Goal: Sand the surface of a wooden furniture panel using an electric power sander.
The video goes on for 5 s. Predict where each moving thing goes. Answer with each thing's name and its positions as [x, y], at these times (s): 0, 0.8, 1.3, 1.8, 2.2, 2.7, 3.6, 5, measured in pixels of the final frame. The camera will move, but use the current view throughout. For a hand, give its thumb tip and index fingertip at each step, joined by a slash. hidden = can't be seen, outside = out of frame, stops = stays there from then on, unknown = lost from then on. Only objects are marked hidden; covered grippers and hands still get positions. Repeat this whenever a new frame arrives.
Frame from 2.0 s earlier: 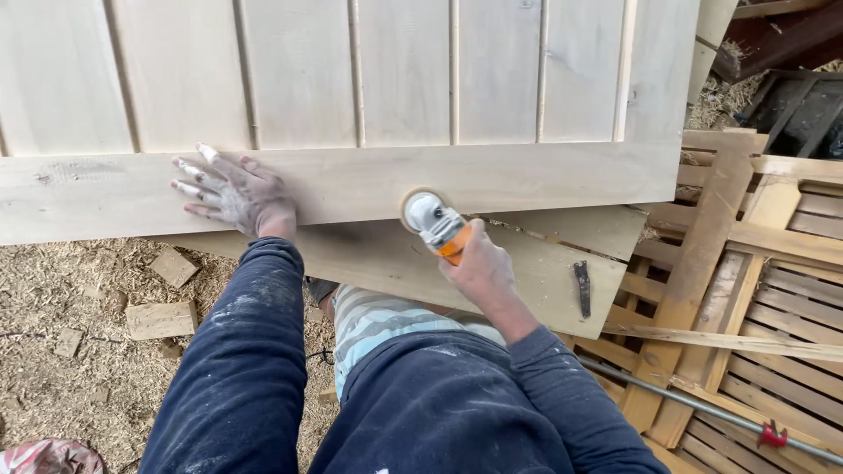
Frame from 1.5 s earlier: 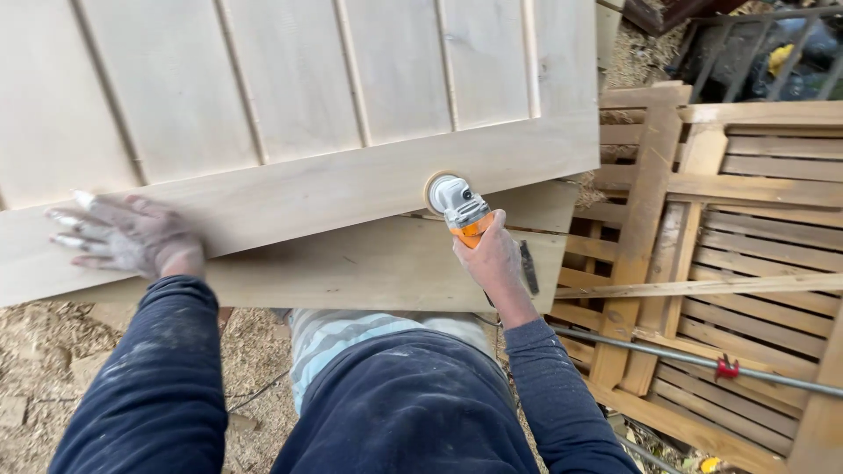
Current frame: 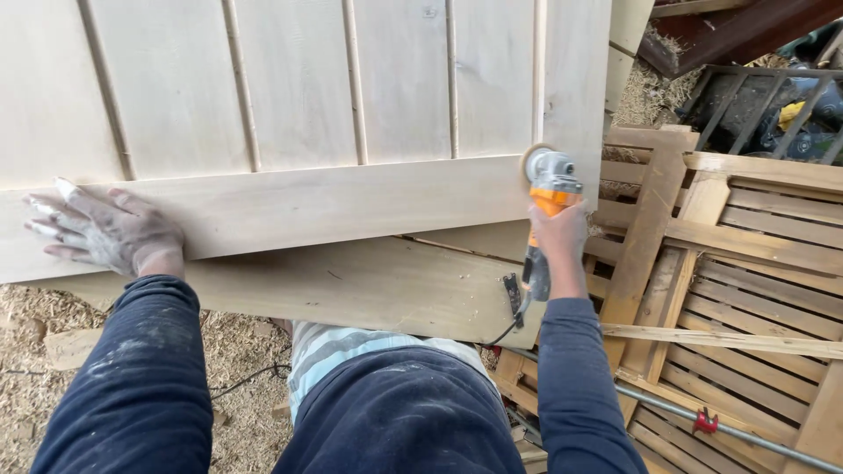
orange and silver electric sander: [553, 192] [298, 220] [395, 226] [516, 217] [591, 218] [425, 232] [512, 239] outside
left hand: [112, 188]/[47, 180] [115, 189]/[53, 180] [120, 190]/[58, 182] [118, 189]/[59, 185] [116, 189]/[54, 183] [116, 193]/[50, 184] [114, 189]/[50, 183] outside
right hand: [534, 208]/[575, 204] [314, 249]/[342, 201] [394, 257]/[422, 227] [498, 240]/[540, 221] [566, 228]/[614, 229] [416, 256]/[456, 232] [493, 258]/[533, 248] outside

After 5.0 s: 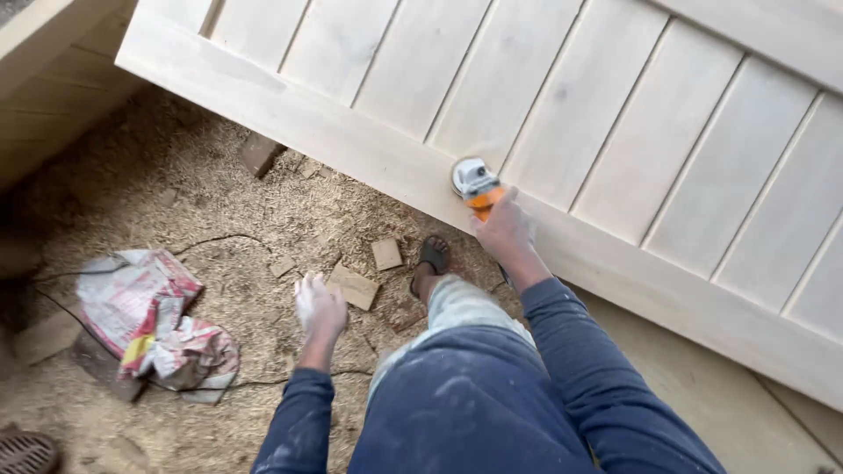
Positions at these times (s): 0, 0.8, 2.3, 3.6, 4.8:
orange and silver electric sander: [482, 192] [545, 237] [456, 237] [650, 301] [622, 289]
left hand: [337, 288]/[317, 273] [356, 114]/[331, 81] [361, 114]/[332, 82] [367, 117]/[320, 114] [351, 120]/[310, 109]
right hand: [474, 224]/[512, 201] [521, 248]/[561, 258] [435, 245]/[470, 252] [624, 306]/[669, 322] [597, 299]/[642, 307]

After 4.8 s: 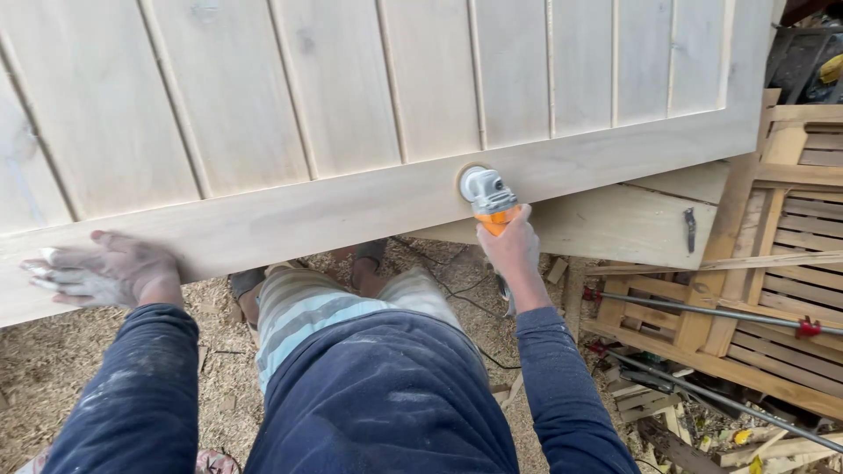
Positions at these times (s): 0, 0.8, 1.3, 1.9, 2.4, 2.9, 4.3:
orange and silver electric sander: [493, 204] [439, 189] [444, 190] [545, 167] [323, 205] outside outside
left hand: [99, 232]/[32, 258] [98, 231]/[34, 255] [93, 234]/[24, 260] [163, 231]/[82, 232] outside outside outside
right hand: [479, 227]/[516, 208] [435, 217]/[478, 182] [440, 222]/[471, 188] [532, 187]/[567, 184] [302, 243]/[358, 213] outside outside

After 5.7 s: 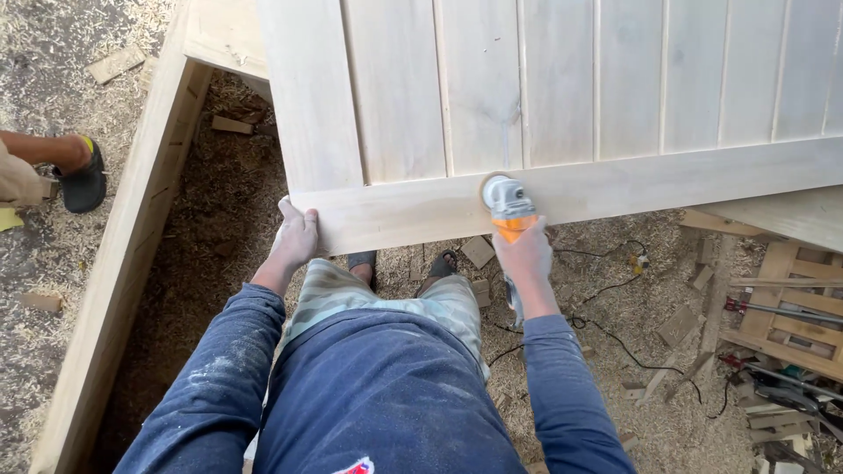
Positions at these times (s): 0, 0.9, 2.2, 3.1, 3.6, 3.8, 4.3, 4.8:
orange and silver electric sander: [511, 211] [502, 218] [440, 218] [566, 219] [648, 212] [587, 216] [412, 235] [457, 262]
right hand: [498, 236]/[543, 218] [493, 239]/[527, 221] [436, 246]/[470, 220] [552, 242]/[589, 226] [622, 223]/[666, 224] [570, 235]/[612, 226] [414, 261]/[444, 230] [456, 285]/[482, 258]

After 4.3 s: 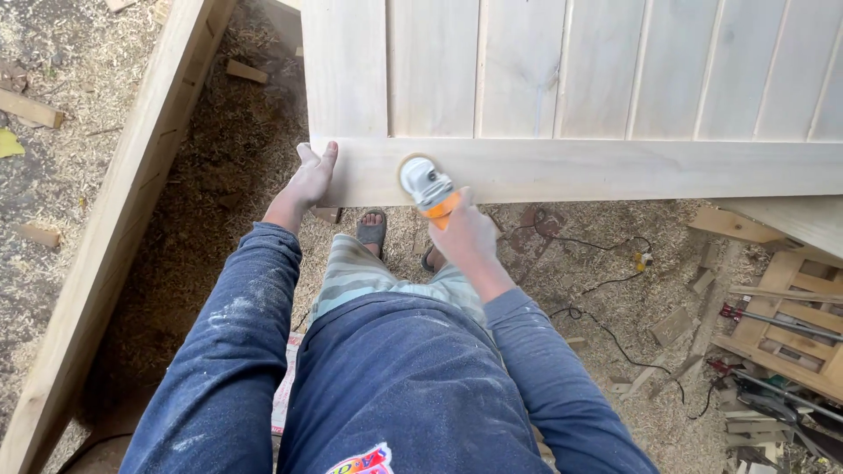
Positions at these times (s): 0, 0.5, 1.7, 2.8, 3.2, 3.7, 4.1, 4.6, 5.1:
orange and silver electric sander: [433, 195] [477, 228] [635, 191] [335, 198] [347, 207] [379, 217] [409, 217] [383, 187] [348, 190]
left hand: [333, 142]/[307, 145] [328, 148]/[305, 144] [332, 149]/[295, 146] [209, 236]/[214, 254] [230, 220]/[241, 240] [228, 226]/[239, 248] [246, 220]/[252, 235] [259, 223]/[263, 240] [248, 226]/[245, 240]
right hand: [433, 221]/[467, 193] [473, 251]/[502, 227] [615, 202]/[660, 205] [340, 227]/[364, 196] [355, 228]/[376, 201] [381, 240]/[407, 214] [401, 240]/[432, 220] [376, 218]/[406, 198] [354, 216]/[379, 188]

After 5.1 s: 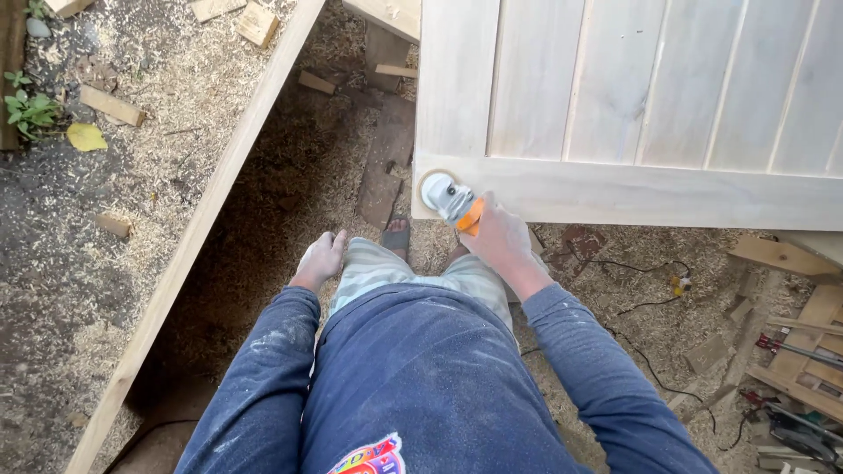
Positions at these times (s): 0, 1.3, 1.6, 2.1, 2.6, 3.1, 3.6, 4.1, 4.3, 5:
orange and silver electric sander: [457, 205] [483, 209] [468, 188] [636, 2] outside outside outside outside outside outside
left hand: [344, 231]/[334, 244] [362, 169]/[399, 186] [341, 166]/[373, 174] [469, 43]/[430, 15] outside/[420, 3] outside/[421, 2] outside/[419, 8] outside/[419, 11] [461, 2]/[419, 11] [457, 1]/[411, 10]
right hand: [461, 230]/[486, 206] [475, 230]/[507, 216] [472, 213]/[496, 188] [613, 32]/[651, 18] outside outside outside outside outside outside

